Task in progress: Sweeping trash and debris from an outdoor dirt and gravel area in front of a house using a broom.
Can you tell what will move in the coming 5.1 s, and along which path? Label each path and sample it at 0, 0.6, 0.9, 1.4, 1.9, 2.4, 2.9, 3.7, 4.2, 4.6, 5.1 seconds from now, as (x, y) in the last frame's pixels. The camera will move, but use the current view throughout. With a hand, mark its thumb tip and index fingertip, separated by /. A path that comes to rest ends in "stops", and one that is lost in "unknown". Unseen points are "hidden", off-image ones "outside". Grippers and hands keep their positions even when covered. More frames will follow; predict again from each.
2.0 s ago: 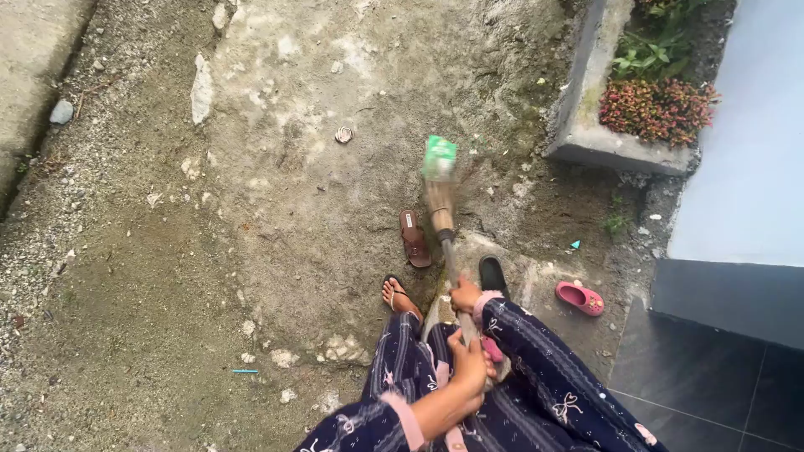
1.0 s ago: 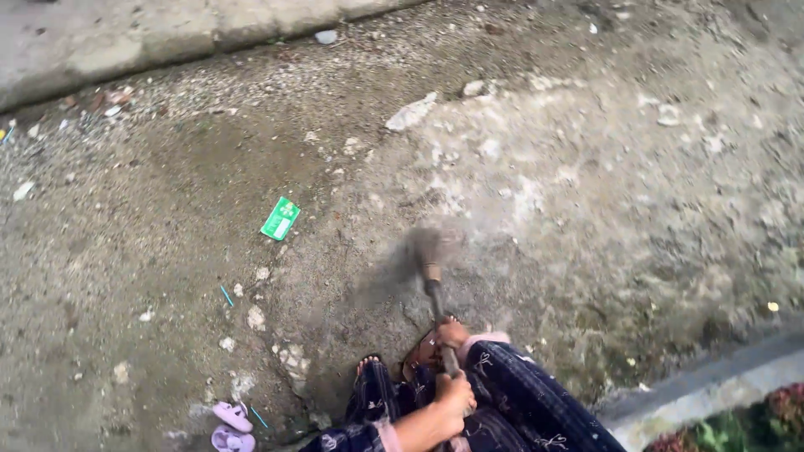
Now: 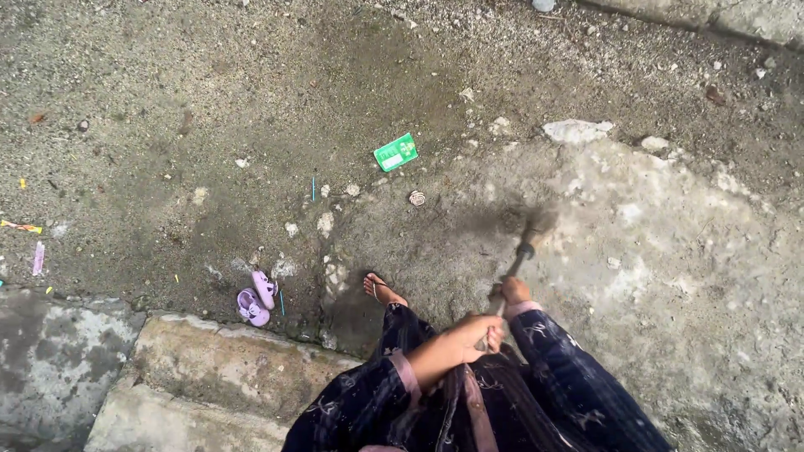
stick broom with wooden handle: (513, 270) (381, 203) (419, 191) (297, 136) (324, 155) (222, 100) (233, 103) (191, 31) (227, 69) (184, 111) (195, 157)
green plastic packet: (396, 153) (351, 133) (346, 134) (184, 108) (151, 135) stops
small round striped lid: (417, 197) (225, 140) (228, 148) stops
left hand: (499, 319)/(494, 322) (408, 278)/(402, 283) (407, 238)/(406, 242) (359, 165)/(357, 172) (327, 159)/(327, 157) (313, 90)/(316, 98) (268, 4)/(281, 29) outside outside (184, 4)/(194, 10) (213, 92)/(223, 94)
right hand: (496, 276)/(492, 274) (385, 218)/(388, 219) (414, 203)/(413, 206) (313, 152)/(314, 154) (326, 165)/(332, 165) (242, 105)/(249, 105) (264, 114)/(267, 110) (230, 41)/(233, 46) (246, 72)/(251, 80) (221, 120)/(224, 118) (243, 166)/(245, 164)

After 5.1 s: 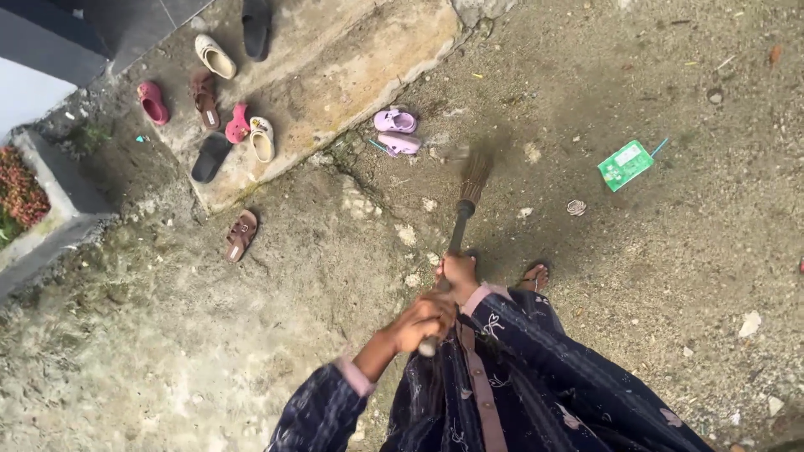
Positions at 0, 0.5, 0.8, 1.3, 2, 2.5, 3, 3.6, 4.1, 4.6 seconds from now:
stick broom with wooden handle: (457, 236) (381, 208) (392, 260) (484, 230) (540, 235) (492, 201) (586, 134) (617, 97) (577, 110) (619, 149)
blue straw: (378, 146) (378, 146) (413, 174) (527, 162) (607, 154) stops
left hand: (443, 332)/(440, 335) (413, 280)/(403, 287) (383, 347)/(373, 349) (511, 307)/(510, 311) (581, 314)/(577, 317) (558, 272)/(553, 276) (618, 240)/(605, 244) (624, 191)/(614, 199) (642, 165)/(637, 166) (772, 207)/(757, 217)
right hand: (443, 255)/(442, 258) (384, 222)/(382, 228) (384, 266)/(384, 270) (477, 246)/(477, 253) (532, 250)/(530, 253) (496, 217)/(494, 217) (559, 170)/(560, 162) (583, 137)/(587, 130) (570, 129)/(567, 130) (614, 178)/(603, 169)

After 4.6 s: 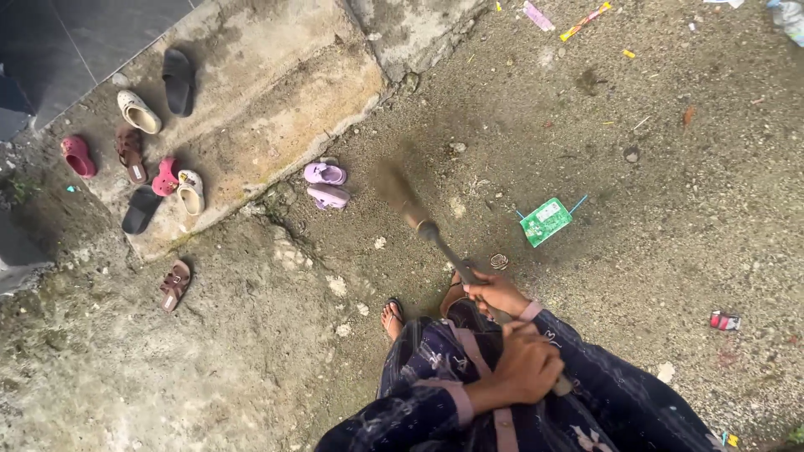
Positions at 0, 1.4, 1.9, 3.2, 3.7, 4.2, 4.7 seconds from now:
stick broom with wooden handle: (460, 266) (508, 332) (461, 351) (667, 356) (607, 359) (625, 401) (712, 327)
green plastic packet: (545, 221) (545, 221) (545, 221) (708, 222) (719, 214) (660, 154) (660, 154)
blue straw: (520, 212) (520, 212) (520, 212) (649, 203) (642, 207) (642, 207) hidden
left hand: (555, 360)/(547, 365) outside outside outside outside outside outside
right hand: (468, 283)/(463, 270) (498, 341)/(511, 323) (472, 360)/(473, 338) (655, 377)/(656, 348) (605, 384)/(603, 358) (633, 415)/(621, 390) (692, 350)/(693, 324)

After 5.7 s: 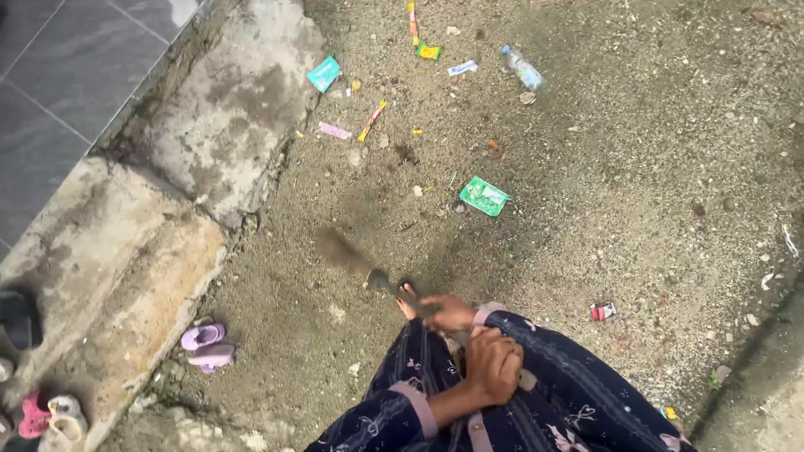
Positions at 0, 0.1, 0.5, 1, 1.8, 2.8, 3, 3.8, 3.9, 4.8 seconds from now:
stick broom with wooden handle: (415, 304) (411, 311) (469, 189) (441, 175) (444, 108) (344, 97) (294, 136) (341, 30) (321, 57) (384, 35)
teal sachet: (324, 74) (324, 74) (324, 74) (324, 74) (324, 74) (324, 74) (324, 74) (324, 74) (324, 74) (360, 25)
pink wrapper: (334, 131) (334, 131) (334, 131) (334, 131) (334, 131) (356, 68) (360, 55) (392, 81) stops
orange-yellow stick wrapper: (372, 121) (372, 121) (372, 121) (372, 121) (372, 121) outside (436, 43) stops
small yellow-green wrapper: (428, 51) (428, 51) (428, 51) (428, 51) (428, 51) (409, 12) (425, 25) stops
left hand: (519, 359)/(518, 362) (505, 331)/(504, 333) (522, 251)/(518, 252) (518, 223)/(481, 206) (479, 162)/(470, 160) (370, 156)/(362, 148) (355, 152)/(356, 155) (394, 77)/(391, 79) (389, 78)/(391, 84) (446, 35)/(454, 45)
right hand: (431, 320)/(424, 300) (426, 323)/(416, 309) (470, 216)/(470, 206) (438, 202)/(441, 206) (445, 137)/(443, 134) (347, 126)/(348, 127) (306, 155)/(309, 158) (351, 62)/(350, 65) (335, 76)/(336, 81) (400, 48)/(400, 54)

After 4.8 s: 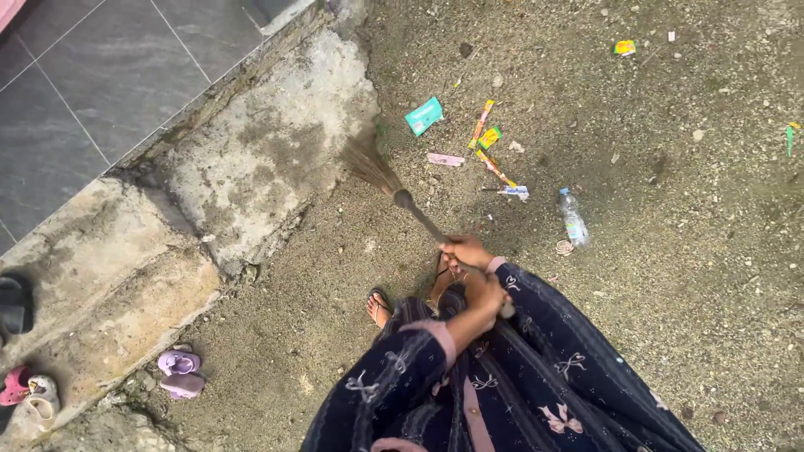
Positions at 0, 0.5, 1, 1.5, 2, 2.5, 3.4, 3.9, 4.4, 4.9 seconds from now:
stick broom with wooden handle: (431, 227) (523, 175) (539, 244) (519, 184) (437, 154) (553, 87) (370, 260) (558, 38) (393, 254) (486, 202)
teal sachet: (425, 116) hidden hidden hidden outside outside outside outside hidden hidden
pink wrapper: (445, 159) (445, 159) (445, 159) (641, 53) (619, 63) stops
orange-yellow stick wrapper: (496, 169) (496, 169) (496, 169) (561, 144) (563, 140) (563, 140) (563, 140) (605, 88) (588, 97) (588, 97)
long yellow stick wrapper: (481, 124) (495, 126) (509, 131) (564, 82) (553, 88) stops
small yellow-green wrapper: (489, 138) (489, 138) (489, 138) (694, 65) (710, 70) stops
left hand: (493, 270)/(498, 280) (534, 280)/(524, 264) (590, 303)/(590, 309) (544, 276)/(536, 268) (500, 199)/(503, 208) (507, 164)/(508, 152) (338, 207)/(342, 202) (446, 71)/(443, 70) (384, 177)/(391, 183) (416, 188)/(415, 186)
right hand: (443, 243)/(441, 245) (511, 218)/(515, 202) (544, 265)/(539, 261) (508, 216)/(512, 206) (448, 184)/(446, 174) (520, 109)/(546, 109) (379, 231)/(379, 228) (522, 32)/(532, 49) (402, 231)/(398, 232) (467, 183)/(472, 188)

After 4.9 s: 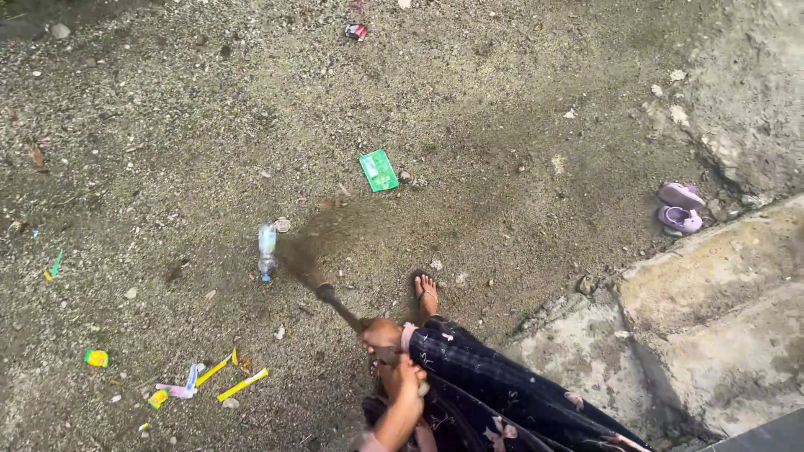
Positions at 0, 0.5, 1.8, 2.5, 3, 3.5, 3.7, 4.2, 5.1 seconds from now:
stick broom with wooden handle: (348, 316) (467, 210) (409, 235) (715, 32) outside outside outside outside outside
green plastic packet: (378, 169) (378, 169) (278, 183) hidden hidden hidden hidden hidden hidden
clear plastic bottle: (266, 251) (208, 255) hidden hidden hidden hidden hidden hidden hidden
left hand: (411, 352)/(411, 355) (489, 275)/(484, 277) (486, 196)/(482, 204) (713, 92)/(701, 91) outside outside outside outside outside
right hand: (360, 339)/(356, 331) (459, 234)/(459, 235) (472, 195)/(467, 188) (679, 59)/(685, 57) (784, 9)/(781, 14) outside outside outside outside

